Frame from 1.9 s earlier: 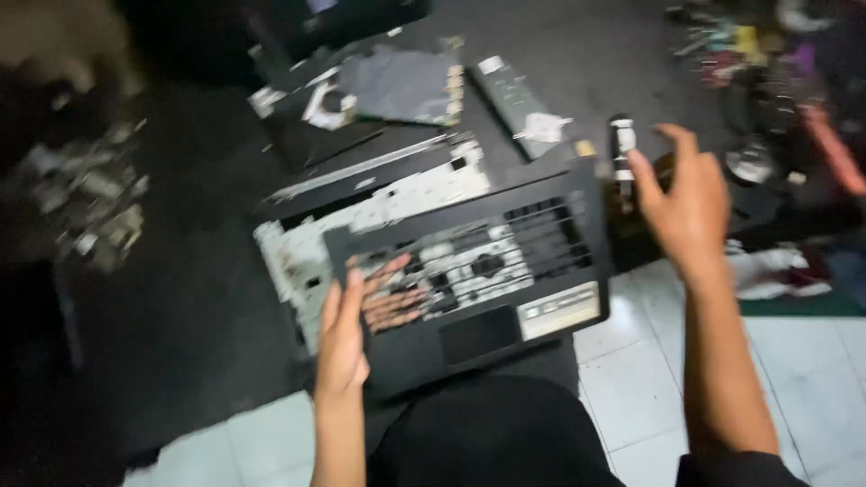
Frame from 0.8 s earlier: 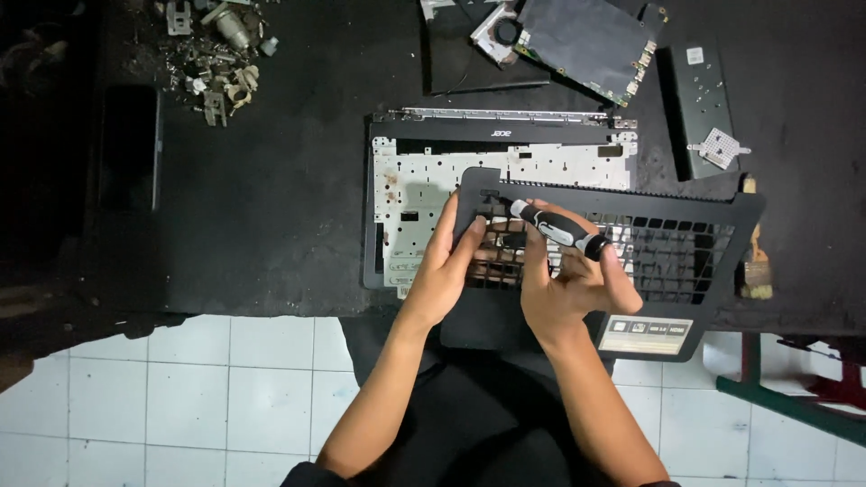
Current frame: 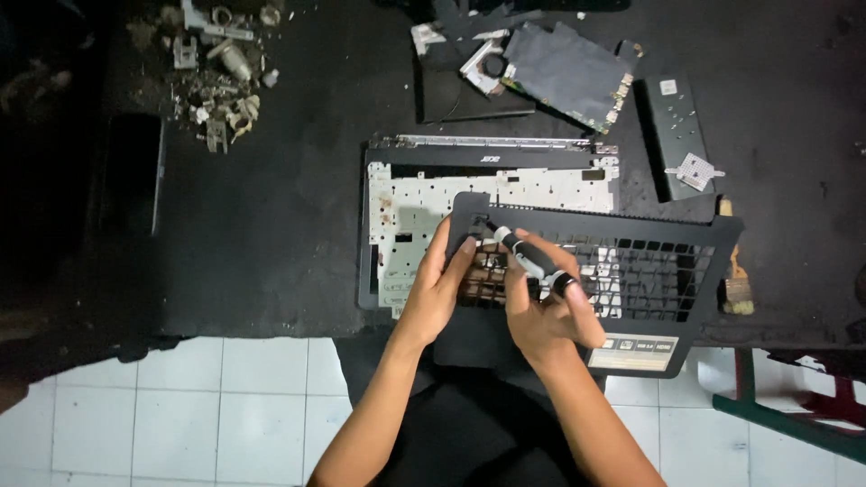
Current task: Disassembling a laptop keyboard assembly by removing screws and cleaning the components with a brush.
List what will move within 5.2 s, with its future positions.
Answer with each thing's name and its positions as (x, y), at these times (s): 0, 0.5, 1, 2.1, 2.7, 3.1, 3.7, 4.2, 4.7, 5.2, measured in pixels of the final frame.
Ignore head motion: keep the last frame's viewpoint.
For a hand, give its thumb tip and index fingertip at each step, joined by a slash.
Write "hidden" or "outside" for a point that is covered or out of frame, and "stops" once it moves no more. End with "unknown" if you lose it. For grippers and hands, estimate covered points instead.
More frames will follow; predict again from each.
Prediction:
black laptop palmrest with keyboard grid: (585, 291) (586, 291) (585, 293) (558, 289) (564, 293) (578, 291) (581, 292) (586, 293) (579, 298) (572, 295)
black and white screwdriver: (530, 257) (532, 252) (526, 256) (765, 289) outside (618, 270) (539, 257) (534, 259) (533, 261) (853, 258)
left hand: (464, 249)/(458, 209) (485, 236)/(456, 196) (475, 244)/(442, 216) (466, 245)/(421, 220) (472, 246)/(429, 220) (473, 249)/(443, 206) (478, 241)/(445, 212) (480, 243)/(443, 215) (484, 240)/(443, 213) (490, 248)/(487, 228)
right hand: (513, 254)/(578, 285) (521, 251)/(558, 270) (513, 260)/(543, 271) (751, 284)/(861, 289) (865, 252)/outside (612, 274)/(672, 245) (527, 252)/(566, 265) (523, 256)/(559, 266) (520, 262)/(563, 265) (843, 257)/outside

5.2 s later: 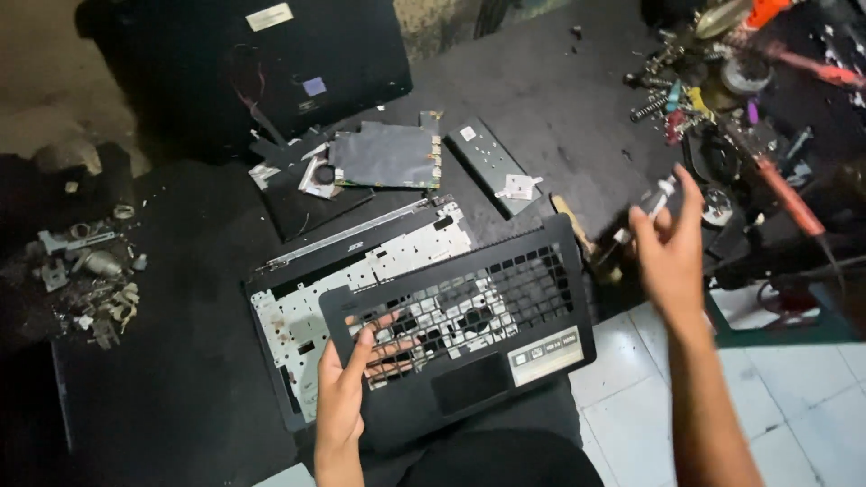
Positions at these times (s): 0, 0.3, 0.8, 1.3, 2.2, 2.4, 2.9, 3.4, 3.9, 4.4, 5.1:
black laptop palmrest with keyboard grid: (459, 335) (457, 332) (342, 336) (392, 343) (393, 346) (370, 340) (390, 330) (391, 329) (383, 332) (388, 337) (344, 332)
black and white screwdriver: (647, 210) (634, 207) (617, 218) stops
wooden-handled paintbrush: (585, 239) (585, 239) (574, 231) (622, 309) outside (448, 413) (402, 464) (472, 378) (507, 317) (539, 286) (483, 377)
left hand: (367, 330)/(366, 311) (360, 335)/(332, 328) (206, 420)/(255, 410) (302, 462)/(320, 438) (311, 461)/(326, 445) (305, 468)/(309, 444) (321, 447)/(330, 423) (322, 435)/(321, 445) (312, 424)/(302, 439) (321, 440)/(315, 440) (272, 405)/(303, 403)
right hand: (634, 215)/(673, 171) (626, 216)/(647, 189) (570, 234)/(607, 242) (627, 311)/(616, 300) outside (383, 437)/(401, 409) (377, 475)/(377, 451) (448, 379)/(450, 353) (484, 321)/(480, 303) (510, 298)/(506, 286) (491, 389)/(478, 365)

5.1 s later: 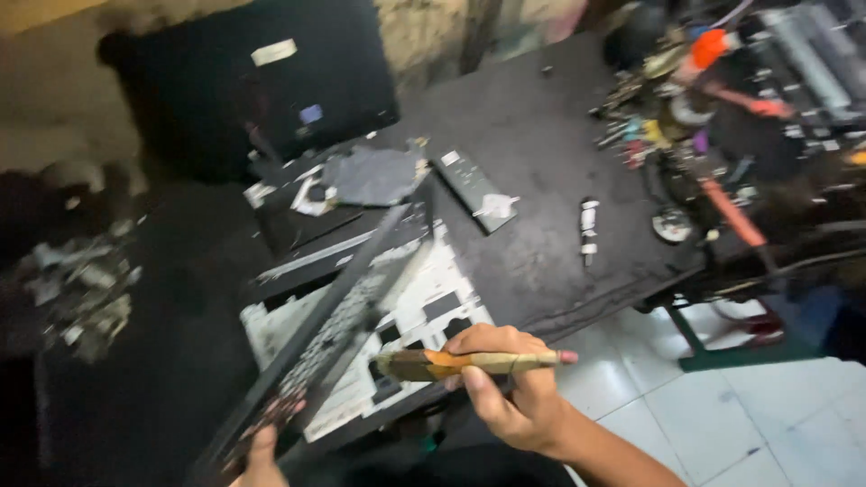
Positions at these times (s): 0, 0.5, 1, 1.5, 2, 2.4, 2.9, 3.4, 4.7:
black laptop palmrest with keyboard grid: (338, 331) (367, 354) (393, 375) (398, 360) (394, 355) (395, 364) (395, 374) (387, 372) (395, 370)
wooden-handled paintbrush: (467, 363) (568, 319) (537, 309) (507, 317) (487, 345) (497, 331) (495, 293) (447, 270) hidden
right hand: (473, 367)/(462, 349) (576, 311)/(556, 315) (538, 310)/(536, 299) (497, 326)/(503, 316) (475, 368)/(478, 365) (472, 340)/(486, 335) (480, 299)/(484, 310) (423, 280)/(451, 284) (306, 363)/(309, 370)

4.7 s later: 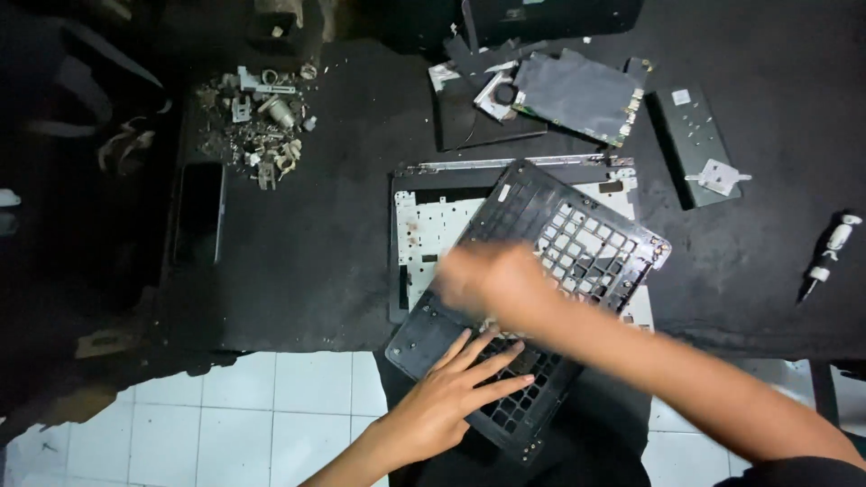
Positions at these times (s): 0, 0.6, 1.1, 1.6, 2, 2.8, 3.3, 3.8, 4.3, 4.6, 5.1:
black laptop palmrest with keyboard grid: (528, 308) (524, 301) (514, 308) (520, 303) (519, 304) (519, 305) (505, 315) (430, 275) (415, 264) stops
wooden-handled paintbrush: hidden hidden (561, 150) (728, 251) (758, 251) (591, 391) (623, 387) (816, 338) (659, 288) (593, 323) (517, 417)
left hand: (462, 410)/(531, 377) (447, 411)/(524, 381) (464, 409)/(537, 375) (460, 403)/(538, 373) (463, 407)/(539, 373) (459, 407)/(540, 377) (405, 354)/(387, 304) (406, 316)/(389, 280) (410, 305)/(389, 271) stops
right hand: (451, 268)/(453, 276) (412, 333)/(423, 328) (537, 155)/(566, 157) (705, 239)/(741, 263) (732, 238)/(758, 262) (568, 386)/(560, 380) (578, 390)/(589, 404) (767, 305)/(721, 297) (632, 270)/(635, 267) (563, 317)/(570, 303) (498, 411)/(507, 405)

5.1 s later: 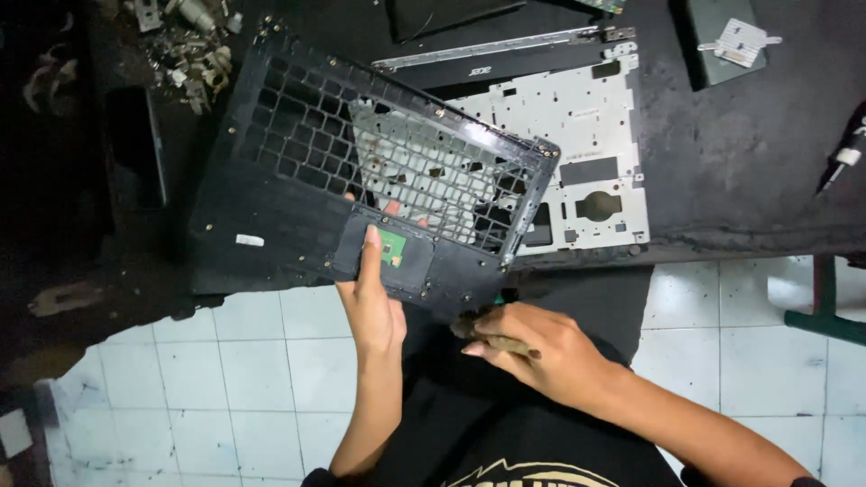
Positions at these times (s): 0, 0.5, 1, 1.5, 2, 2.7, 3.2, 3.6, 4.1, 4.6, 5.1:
black laptop palmrest with keyboard grid: (372, 179) (377, 186) (378, 196) (383, 199) (367, 204) (420, 234) (423, 237) (427, 239) (420, 231) (419, 224) (421, 218)
wooden-handled paintbrush: (497, 340) (494, 263) (530, 254) (621, 154) (623, 149) (564, 205) (437, 26) (485, 95) (619, 301) (595, 286) (648, 319)
left hand: (371, 230)/(343, 198) (372, 227)/(350, 212) (385, 236)/(361, 207) (383, 244)/(360, 212) (368, 258)/(341, 204) (400, 236)/(379, 212) (405, 246)/(378, 218) (405, 245)/(379, 229) (399, 247)/(377, 228) (400, 247)/(378, 223) (404, 244)/(381, 219)
right hand: (476, 335)/(486, 328) (458, 276)/(465, 273) (490, 255)/(510, 262) (593, 148)/(604, 150) (592, 147)/(595, 140) (534, 205)/(554, 215) (419, 33)/(450, 27) (473, 109)/(488, 91) (595, 291)/(610, 299) (574, 271)/(588, 286) (619, 302)/(627, 322)

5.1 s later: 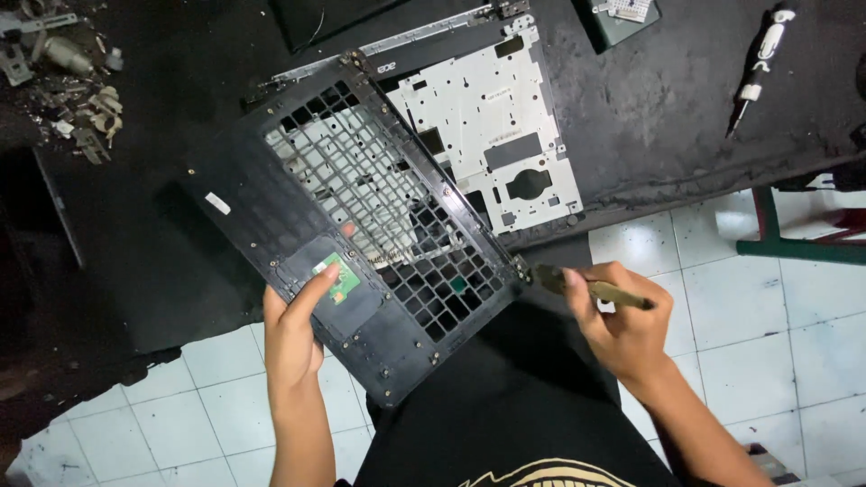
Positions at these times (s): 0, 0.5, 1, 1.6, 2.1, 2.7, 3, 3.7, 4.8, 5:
black laptop palmrest with keyboard grid: (352, 233) (350, 229) (347, 223) (345, 255) (304, 255) (224, 191) (514, 283) (531, 211) (433, 144) (451, 155)
wooden-handled paintbrush: (593, 288) (509, 359) (556, 282) (735, 189) (684, 115) (685, 130) (685, 130) (685, 130) (684, 111) (693, 114)
left hand: (336, 264)/(311, 242) (342, 259)/(312, 232) (333, 268)/(307, 243) (289, 287)/(280, 252) (231, 301)/(243, 265) (314, 170)/(359, 144) (490, 282)/(583, 284) (283, 235)/(282, 171) (281, 270)/(259, 246) (312, 275)/(292, 245)
right hand: (563, 277)/(574, 295) (479, 357)/(492, 356) (523, 275)/(535, 270) (726, 152)/(712, 215) (666, 101)/(715, 119) (589, 164)/(591, 96) (691, 185)/(693, 89) (722, 159)/(709, 192) (667, 114)/(698, 144) (690, 114)/(704, 142)

